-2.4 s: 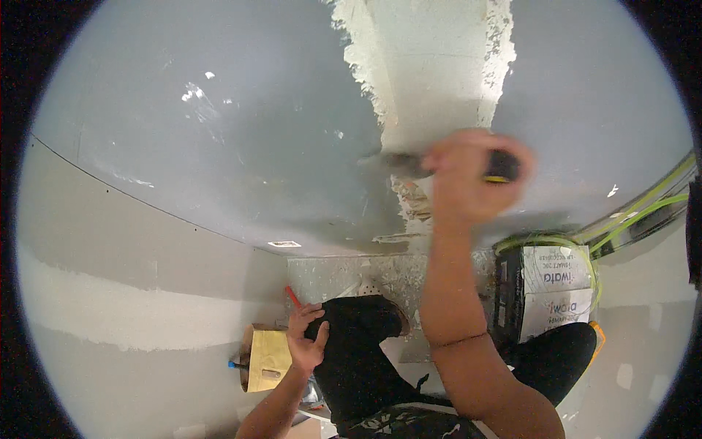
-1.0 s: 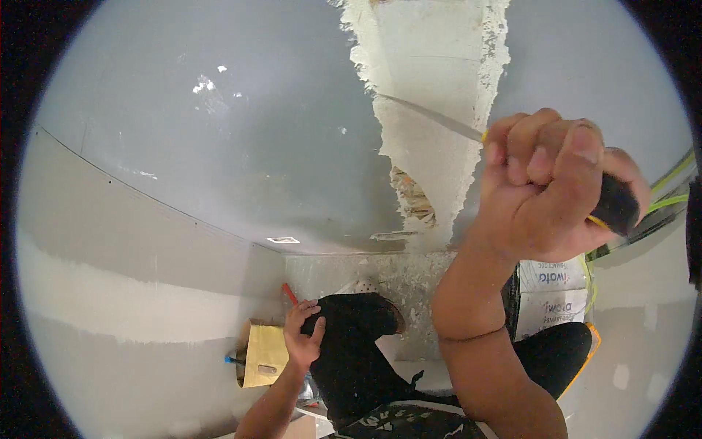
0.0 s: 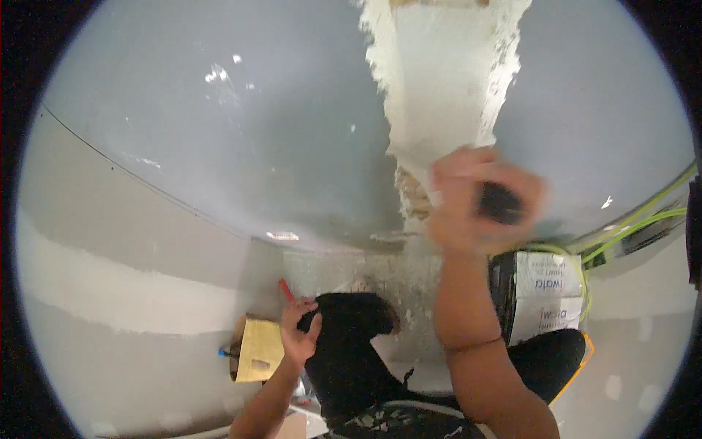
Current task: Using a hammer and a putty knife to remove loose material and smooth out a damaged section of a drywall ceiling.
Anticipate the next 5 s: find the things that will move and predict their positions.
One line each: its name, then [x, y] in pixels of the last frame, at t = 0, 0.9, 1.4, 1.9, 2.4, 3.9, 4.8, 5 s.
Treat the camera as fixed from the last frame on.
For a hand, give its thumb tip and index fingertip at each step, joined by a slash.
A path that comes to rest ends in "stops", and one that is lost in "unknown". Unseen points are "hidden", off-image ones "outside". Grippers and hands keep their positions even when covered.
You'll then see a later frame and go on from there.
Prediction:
putty knife with black and yellow handle: [466, 191] [411, 174] [472, 203] [507, 196] [424, 182] [486, 164] [397, 276] [426, 269]
left hand: [319, 314]/[315, 304] [318, 314]/[316, 303] [319, 313]/[316, 303] [321, 313]/[318, 302] [320, 312]/[318, 300] [322, 309]/[320, 298] [403, 264]/[412, 270] [429, 260]/[432, 268]
right hand: [443, 158]/[459, 161] [460, 154]/[470, 149] [452, 184]/[463, 188] [477, 176]/[499, 176] [434, 165]/[444, 165] [500, 147]/[518, 153] [453, 326]/[456, 321] [490, 302]/[494, 299]

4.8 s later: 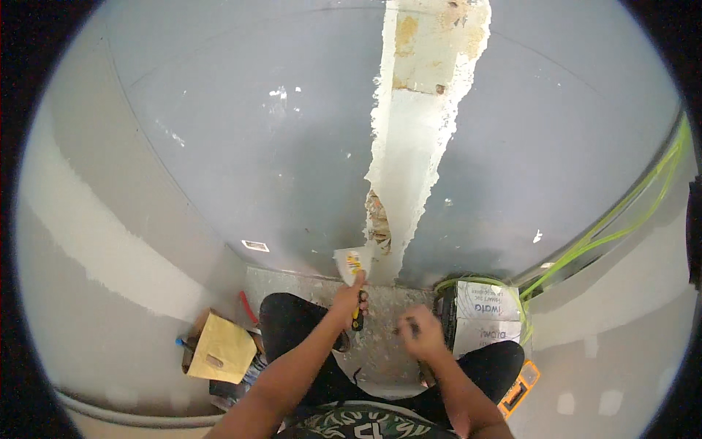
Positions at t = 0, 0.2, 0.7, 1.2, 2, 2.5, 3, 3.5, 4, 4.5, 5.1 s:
putty knife with black and yellow handle: [355, 284] [378, 288] [369, 282] [371, 186] [354, 211] [371, 149] [366, 214] [368, 282] [378, 127] [374, 193] [354, 267]
left hand: [361, 273]/[367, 282] [381, 280]/[383, 288] [366, 271]/[373, 278] [369, 175]/[375, 192] [356, 199]/[361, 221] [373, 146]/[379, 175] [368, 205]/[371, 222] [365, 282]/[367, 285] [378, 121]/[391, 155] [392, 195]/[391, 213] [357, 258]/[369, 272]
right hand: [401, 323]/[404, 318] [433, 313]/[437, 311] [398, 340]/[402, 332] [395, 346]/[398, 337] [390, 340]/[393, 329] [391, 339]/[395, 328] [394, 343]/[398, 331] [389, 344]/[392, 332] [390, 342]/[394, 331] [390, 344]/[394, 332] [397, 338]/[402, 327]

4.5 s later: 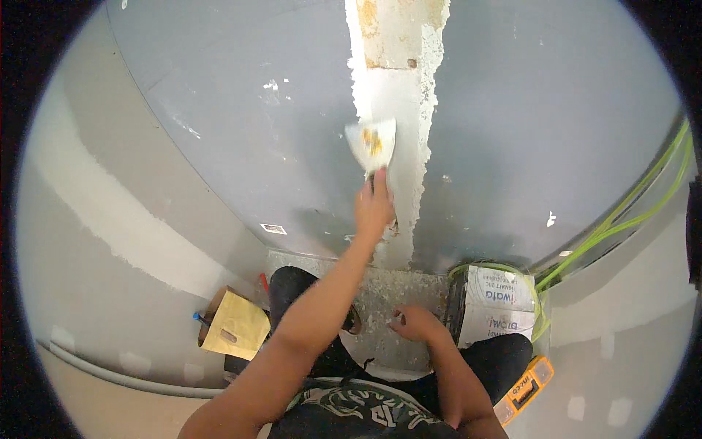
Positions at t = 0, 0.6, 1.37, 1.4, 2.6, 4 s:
putty knife with black and yellow handle: [373, 169] [363, 245] [445, 225] [443, 218] [440, 218] [371, 132]
left hand: [389, 170]/[392, 189] [366, 235]/[377, 249] [329, 278]/[329, 262] [306, 280]/[306, 269] [282, 328]/[280, 321] [309, 324]/[300, 304]
right hand: [393, 323]/[399, 312] [400, 316]/[407, 306] [445, 243]/[454, 233] [442, 232]/[452, 221] [440, 228]/[447, 210] [388, 151]/[391, 128]

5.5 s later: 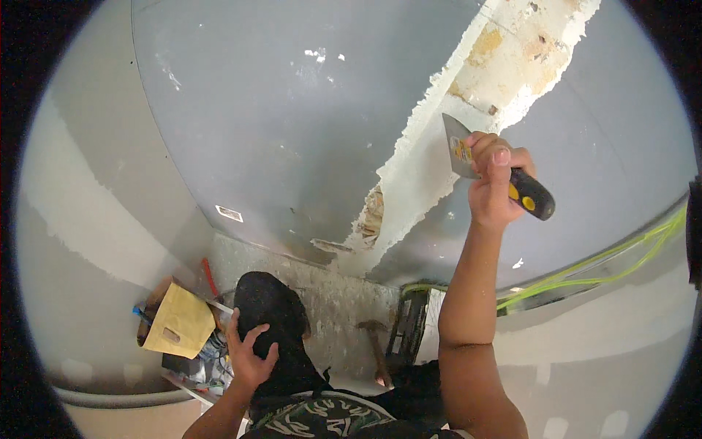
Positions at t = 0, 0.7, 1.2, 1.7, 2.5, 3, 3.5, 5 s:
putty knife with black and yellow handle: [488, 168] [480, 172] [385, 327] [414, 305] [316, 308] [242, 303] [244, 300] [248, 305]
claw hammer with wooden handle: [376, 346] [376, 346] [376, 346] [376, 346] [369, 342] [366, 341] [356, 303] [438, 195]
left hand: [273, 344]/[264, 325] [271, 344]/[262, 325] [396, 215]/[401, 156] [420, 182]/[402, 110] [327, 304]/[320, 306] [230, 285]/[255, 291] [235, 288]/[256, 295] [251, 288]/[254, 297]
right hand: [498, 149]/[494, 161] [489, 152]/[489, 170] [371, 322]/[376, 321] [406, 301]/[412, 298] [351, 320]/[350, 305] [354, 348]/[360, 347] [353, 318]/[362, 313] [431, 195]/[429, 211]

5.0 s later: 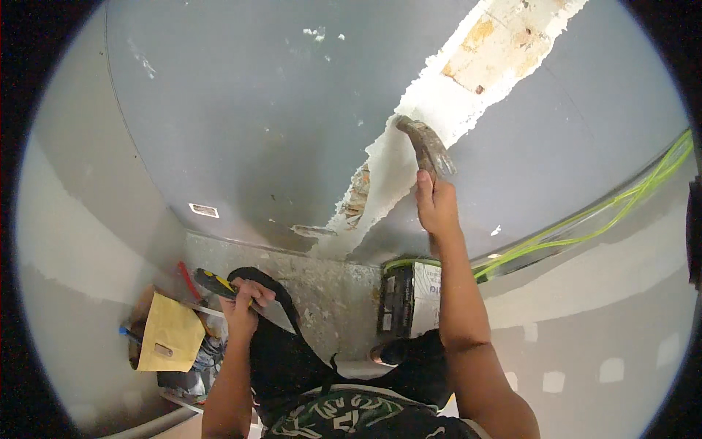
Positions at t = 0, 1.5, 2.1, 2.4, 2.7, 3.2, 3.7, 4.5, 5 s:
claw hammer with wooden handle: [427, 170] [426, 176] [435, 170] [430, 167] [435, 168] [455, 155] [436, 161] [457, 152] [448, 155]
right hand: [424, 169]/[420, 185] [418, 176]/[423, 180] [434, 174]/[427, 191] [427, 171]/[427, 176] [426, 170]/[428, 183] [445, 170]/[440, 176] [432, 164]/[430, 176] [447, 163]/[440, 173] [447, 155]/[438, 174]

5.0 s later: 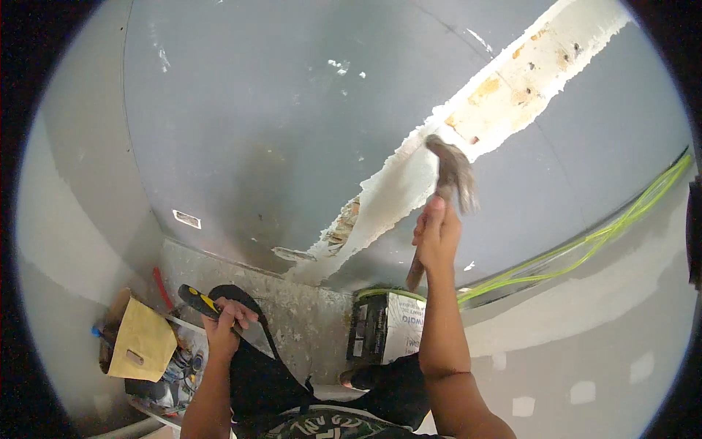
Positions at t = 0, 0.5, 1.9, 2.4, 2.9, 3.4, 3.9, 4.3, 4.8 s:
claw hammer with wooden handle: [442, 198] [449, 191] [442, 184] [471, 187] [459, 176] [473, 180] [498, 169] [475, 167] [479, 170]
right hand: [438, 196]/[427, 212] [455, 194]/[440, 209] [438, 177]/[432, 195] [454, 182]/[442, 193] [457, 161]/[449, 182] [458, 172]/[448, 189] [493, 170]/[470, 180] [479, 157]/[467, 173] [480, 157]/[473, 174]

